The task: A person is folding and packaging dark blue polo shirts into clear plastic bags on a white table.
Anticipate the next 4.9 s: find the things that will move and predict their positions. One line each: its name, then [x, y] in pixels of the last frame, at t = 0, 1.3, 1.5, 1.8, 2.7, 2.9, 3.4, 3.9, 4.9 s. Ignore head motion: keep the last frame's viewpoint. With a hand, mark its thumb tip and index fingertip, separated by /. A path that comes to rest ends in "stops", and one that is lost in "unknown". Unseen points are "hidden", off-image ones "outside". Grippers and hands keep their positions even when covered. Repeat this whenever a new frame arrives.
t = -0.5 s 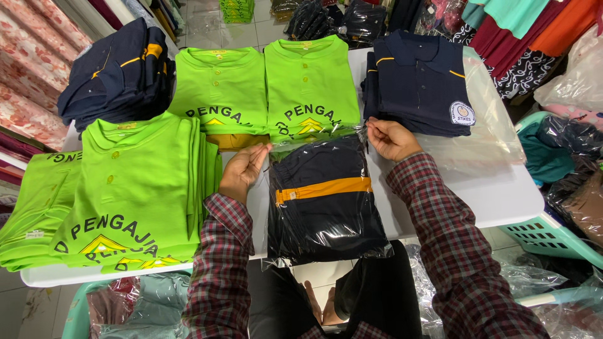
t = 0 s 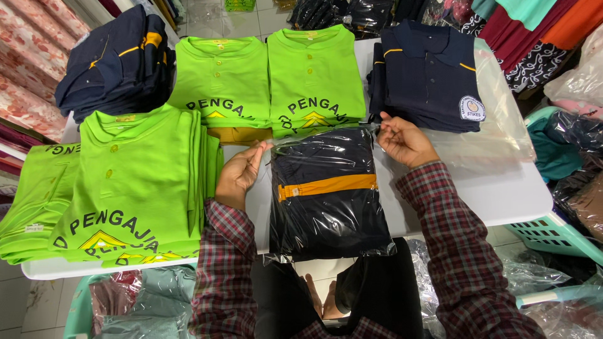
dark blue polo shirt in clear plastic bag: [328, 194] [327, 201] [328, 202] [327, 200] [329, 125] [334, 171] [335, 185] [334, 183] [316, 215]
left hand: [261, 148]/[263, 144] [322, 175]/[293, 149] [322, 174]/[293, 151] [316, 167]/[292, 149] [297, 158]/[263, 126] [293, 200]/[289, 169] [308, 177]/[301, 156] [328, 184]/[312, 158] [297, 232]/[278, 221]
right hand: [383, 125]/[379, 117] [332, 170]/[330, 148] [335, 171]/[331, 151] [334, 171]/[337, 144] [373, 144]/[386, 123] [372, 176]/[386, 174] [360, 182]/[359, 160] [337, 185]/[340, 160] [348, 232]/[363, 207]

